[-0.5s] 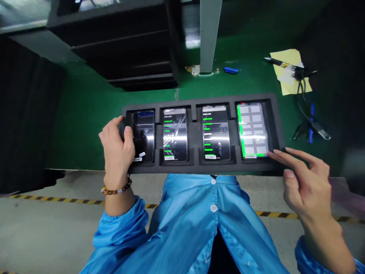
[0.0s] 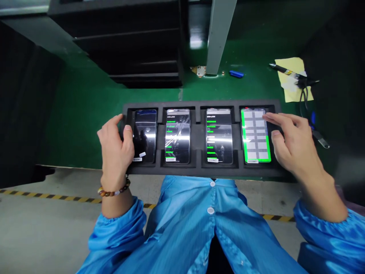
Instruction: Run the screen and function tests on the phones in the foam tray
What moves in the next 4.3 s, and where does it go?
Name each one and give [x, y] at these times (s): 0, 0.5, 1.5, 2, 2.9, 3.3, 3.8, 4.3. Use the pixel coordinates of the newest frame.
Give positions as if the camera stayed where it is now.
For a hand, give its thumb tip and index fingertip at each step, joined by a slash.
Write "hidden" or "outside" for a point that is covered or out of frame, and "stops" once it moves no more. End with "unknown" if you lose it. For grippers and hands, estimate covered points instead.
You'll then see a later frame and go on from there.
left hand: [128, 129]/[123, 115] [128, 128]/[124, 116] [130, 127]/[115, 112] [127, 129]/[117, 113] [127, 129]/[116, 113] [127, 129]/[117, 112] [126, 129]/[117, 112] [128, 128]/[121, 118]
right hand: [274, 131]/[265, 115] [251, 122]/[242, 110] [266, 173]/[252, 154] [259, 160]/[249, 141] [254, 146]/[246, 130] [253, 137]/[244, 121] [275, 117]/[268, 101] [282, 145]/[280, 126]

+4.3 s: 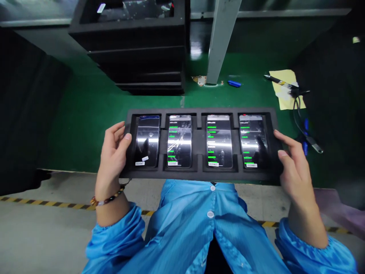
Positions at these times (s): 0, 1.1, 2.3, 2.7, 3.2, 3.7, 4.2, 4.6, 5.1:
left hand: [133, 133]/[125, 123] [169, 135]/[177, 128] [167, 134]/[173, 123] [167, 134]/[176, 127] [166, 137]/[177, 130] [165, 140]/[178, 135] [161, 151]/[174, 143] [160, 158]/[174, 148] [163, 151]/[172, 139]
right hand: [278, 150]/[276, 132] [237, 149]/[223, 140] [264, 136]/[254, 123] [236, 156]/[223, 145] [237, 171]/[223, 160] [270, 133]/[258, 126] [269, 151]/[256, 142] [242, 156]/[227, 142] [269, 146]/[257, 132]

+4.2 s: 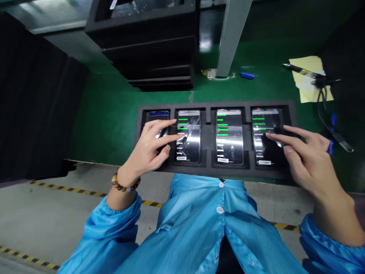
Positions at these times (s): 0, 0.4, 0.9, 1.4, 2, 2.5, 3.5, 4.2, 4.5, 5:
smartphone with wrinkled screen film: [189, 136] [189, 136] [189, 136] [189, 136] [191, 138] [181, 132] [190, 137] [186, 138] stops
black smartphone with white label: [268, 138] [268, 138] [268, 138] [268, 138] [277, 137] [284, 136] [269, 141] stops
left hand: [171, 145]/[183, 137] [169, 152]/[183, 143] [173, 146]/[182, 134] [174, 145]/[183, 132] [203, 144]/[196, 119] [185, 131]/[179, 107] [203, 135]/[194, 113] [179, 144]/[181, 136] [173, 157]/[178, 155] [175, 162]/[180, 157]
right hand: [287, 148]/[271, 138] [255, 152]/[239, 138] [287, 143]/[273, 127] [263, 147]/[251, 133] unknown

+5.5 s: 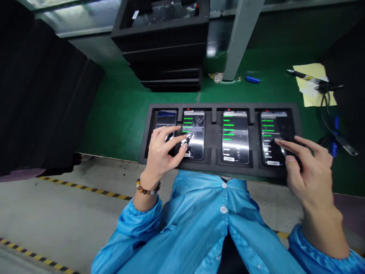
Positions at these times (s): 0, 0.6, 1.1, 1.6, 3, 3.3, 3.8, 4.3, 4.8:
left hand: [184, 144]/[187, 137] [177, 146]/[186, 138] [203, 135]/[195, 113] [203, 122]/[203, 103] [194, 120]/[199, 103] [195, 121]/[200, 104] [181, 138]/[192, 127] [182, 140]/[190, 129] [181, 139]/[189, 126]
right hand: [288, 158]/[278, 141] [285, 155]/[280, 136] [278, 137]/[282, 126] [285, 131]/[283, 121] [240, 129]/[240, 116] [240, 133]/[239, 123] [298, 150]/[291, 134] [286, 142]/[274, 130] [291, 150]/[277, 141]

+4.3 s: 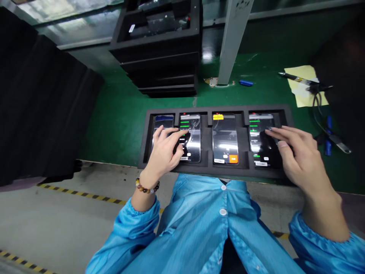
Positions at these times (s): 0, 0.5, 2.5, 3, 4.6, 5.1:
black foam tray: [210, 142] [210, 142] [214, 151] [216, 147] hidden hidden
black smartphone with white label: [225, 139] [225, 139] [225, 147] [227, 143] hidden hidden
black smartphone with white label: [263, 141] [263, 141] [272, 148] [270, 144] hidden hidden
left hand: [180, 144]/[187, 133] [178, 143]/[186, 130] [158, 141]/[155, 130] [161, 151]/[166, 139] unknown
right hand: [280, 143]/[269, 131] [286, 150]/[272, 142] [297, 134]/[287, 145] [294, 137]/[283, 148] unknown

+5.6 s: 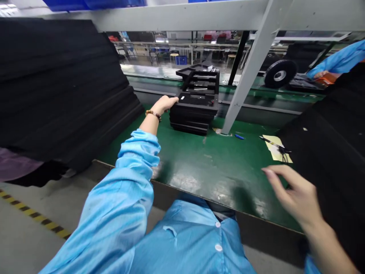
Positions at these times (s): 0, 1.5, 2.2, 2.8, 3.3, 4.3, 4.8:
black foam tray: [200, 90] [212, 173] stops
black smartphone with white label: hidden [225, 178] [225, 178] [223, 178] [220, 185] [223, 189] [224, 187]
black smartphone with white label: hidden [253, 179] [251, 181] [254, 193] [257, 195] stops
left hand: [178, 92]/[175, 95] [185, 164]/[180, 152] [197, 162]/[195, 153] [232, 176]/[234, 165] [235, 180]/[236, 169] [239, 192]/[236, 185] [238, 192]/[236, 184]
right hand: [262, 168]/[262, 166] [240, 188]/[249, 171] [236, 179]/[251, 168] [249, 186]/[258, 176] [271, 174]/[271, 169] [268, 203]/[265, 190] [273, 210]/[269, 192]

